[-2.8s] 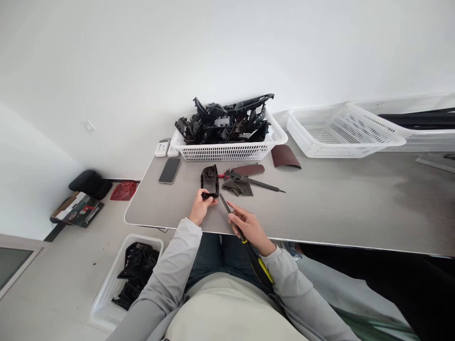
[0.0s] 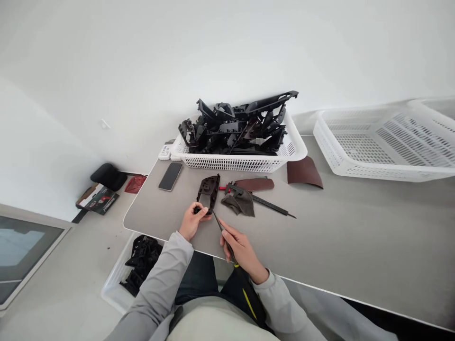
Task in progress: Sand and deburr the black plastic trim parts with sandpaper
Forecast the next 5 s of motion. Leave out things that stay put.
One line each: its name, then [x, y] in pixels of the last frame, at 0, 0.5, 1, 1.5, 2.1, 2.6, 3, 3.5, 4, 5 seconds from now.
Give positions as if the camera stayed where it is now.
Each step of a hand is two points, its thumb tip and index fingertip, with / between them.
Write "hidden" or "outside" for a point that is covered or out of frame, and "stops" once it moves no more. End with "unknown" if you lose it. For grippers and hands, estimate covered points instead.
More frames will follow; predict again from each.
black plastic trim panel: [208, 193] [202, 191] [205, 195] [208, 196] [208, 196] [202, 195] [211, 207] [212, 202] [199, 201] [187, 203]
file with black and yellow handle: [236, 264] [238, 265] [234, 263] [235, 255] [234, 253] [233, 254] [246, 246] [239, 248] [235, 251] [232, 259]
left hand: [207, 209]/[201, 209] [199, 203]/[190, 197] [203, 208]/[193, 207] [202, 212]/[197, 210] [203, 213]/[197, 210] [192, 204]/[183, 207] [190, 209]/[185, 199] [197, 203]/[196, 201] [216, 212]/[217, 211] [208, 207]/[211, 204]
right hand: [220, 232]/[214, 220] [225, 230]/[218, 219] [218, 230]/[215, 217] [213, 228]/[210, 216] [213, 228]/[208, 215] [224, 222]/[223, 209] [248, 212]/[240, 203] [233, 215]/[236, 214] [223, 219]/[223, 214] [217, 226]/[215, 212]

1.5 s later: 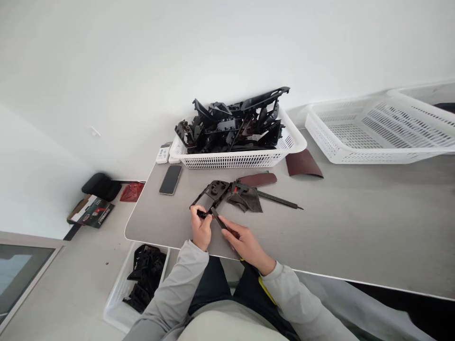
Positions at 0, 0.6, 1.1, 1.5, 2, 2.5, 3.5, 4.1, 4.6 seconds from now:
black plastic trim panel: [213, 196] [213, 196] [207, 196] [218, 208] [219, 202] [205, 202] [192, 205] [208, 204] [208, 200]
file with black and yellow handle: [249, 256] [248, 253] [247, 255] [259, 244] [253, 248] [248, 251] [246, 260] stops
left hand: [208, 214]/[203, 212] [209, 214]/[203, 212] [198, 207]/[188, 211] [196, 212]/[189, 202] [203, 204]/[201, 203] [225, 212]/[224, 212] [215, 207]/[217, 204] [223, 209]/[224, 212] [228, 213]/[225, 214]
right hand: [223, 230]/[217, 217] [223, 229]/[216, 217] [234, 222]/[229, 209] [256, 208]/[246, 200] [243, 213]/[244, 213] [233, 218]/[230, 214] [226, 226]/[221, 212] [237, 218]/[231, 209] [233, 222]/[225, 211]

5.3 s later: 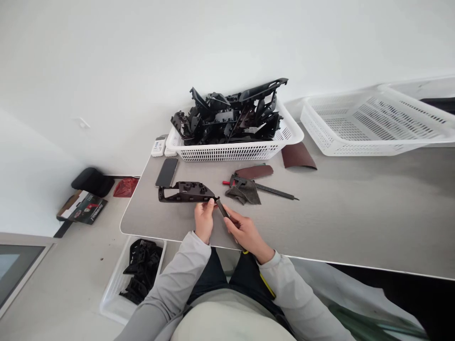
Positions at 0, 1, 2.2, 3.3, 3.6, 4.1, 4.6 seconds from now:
black plastic trim panel: [188, 192] [209, 190] [207, 186] [206, 186] [205, 187] [207, 187] [211, 189]
left hand: [214, 199]/[213, 198] [225, 205]/[222, 204] [217, 203]/[209, 199] [213, 199]/[207, 199] [219, 202]/[206, 199] [215, 200]/[202, 204] unknown
right hand: [224, 218]/[219, 204] [231, 214]/[224, 202] [228, 217]/[220, 205] [226, 219]/[219, 205] [235, 212]/[228, 199] [228, 215]/[221, 202] [223, 220]/[218, 205]

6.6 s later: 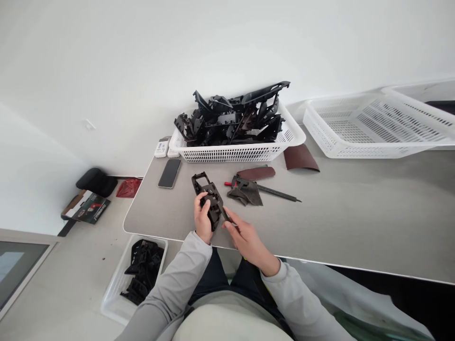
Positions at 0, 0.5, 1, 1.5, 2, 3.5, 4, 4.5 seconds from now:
file with black and yellow handle: [252, 254] [254, 257] [255, 258] [249, 249] [256, 250] [251, 248] [251, 248] [285, 191]
left hand: [209, 200]/[207, 196] [209, 200]/[208, 195] [213, 200]/[206, 194] [213, 200]/[200, 191] [215, 201]/[208, 196] [224, 205]/[214, 198] [217, 204]/[214, 197] [213, 202]/[210, 197]
right hand: [226, 222]/[221, 207] [225, 227]/[216, 210] [232, 220]/[226, 206] [232, 213]/[225, 202] [232, 217]/[227, 204] [235, 209]/[232, 200] [231, 210]/[226, 200] [261, 175]/[255, 168]

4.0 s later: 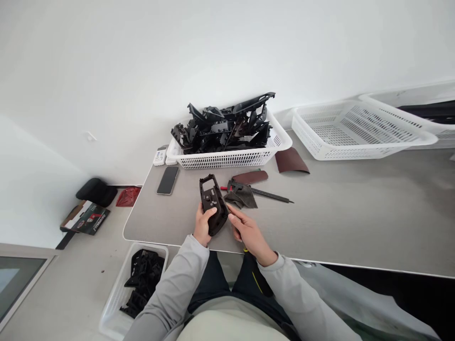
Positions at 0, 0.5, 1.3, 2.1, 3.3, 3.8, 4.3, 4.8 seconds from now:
black plastic trim panel: [213, 203] [210, 203] [210, 204] [210, 204] [213, 204] [217, 202] [218, 187] [216, 190]
file with black and yellow handle: [245, 249] [277, 194] stops
crumpled dark sandpaper: [242, 199] [242, 199] [242, 199] [242, 199] [240, 194] [234, 189] [241, 194] [241, 194]
reddish-brown sandpaper strip: [250, 177] [250, 177] [250, 177] [250, 177] [250, 177] [250, 177] [255, 171] [248, 164]
left hand: [214, 208]/[211, 202] [210, 206]/[207, 202] [212, 208]/[208, 203] [212, 208]/[208, 202] [214, 210]/[210, 202] [212, 202]/[212, 194] [210, 176]/[217, 180] [213, 180]/[213, 183]
right hand: [227, 213]/[223, 205] [255, 179]/[250, 173] [249, 185]/[243, 181] [245, 188]/[243, 178] [238, 190]/[233, 187] [229, 185]/[226, 185] [260, 179]/[249, 171] [263, 174]/[258, 172]

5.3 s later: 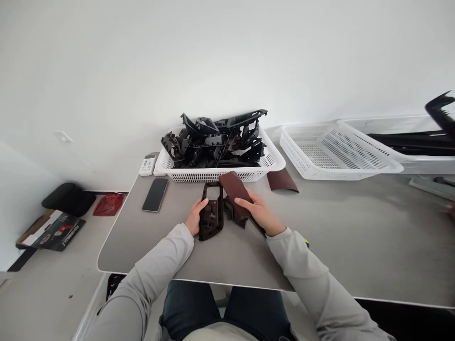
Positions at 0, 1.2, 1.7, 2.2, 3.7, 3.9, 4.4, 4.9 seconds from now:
black plastic trim panel: [211, 211] [211, 242] [212, 246] [213, 250] [205, 250] stops
reddish-brown sandpaper strip: [236, 192] [231, 219] [231, 221] [230, 224] [234, 215] [236, 213] stops
left hand: [209, 199]/[209, 203] [215, 203]/[210, 210] [216, 201]/[211, 213] [215, 202]/[209, 214] [226, 223]/[224, 222] [227, 227]/[224, 225] [226, 228]/[224, 224] [224, 216]/[218, 223]
right hand: [235, 198]/[230, 193] [223, 209]/[220, 209] [223, 211]/[219, 209] [223, 212]/[221, 215] [243, 218]/[224, 219] [242, 223]/[225, 226] [240, 223]/[225, 225] [239, 215]/[225, 216]

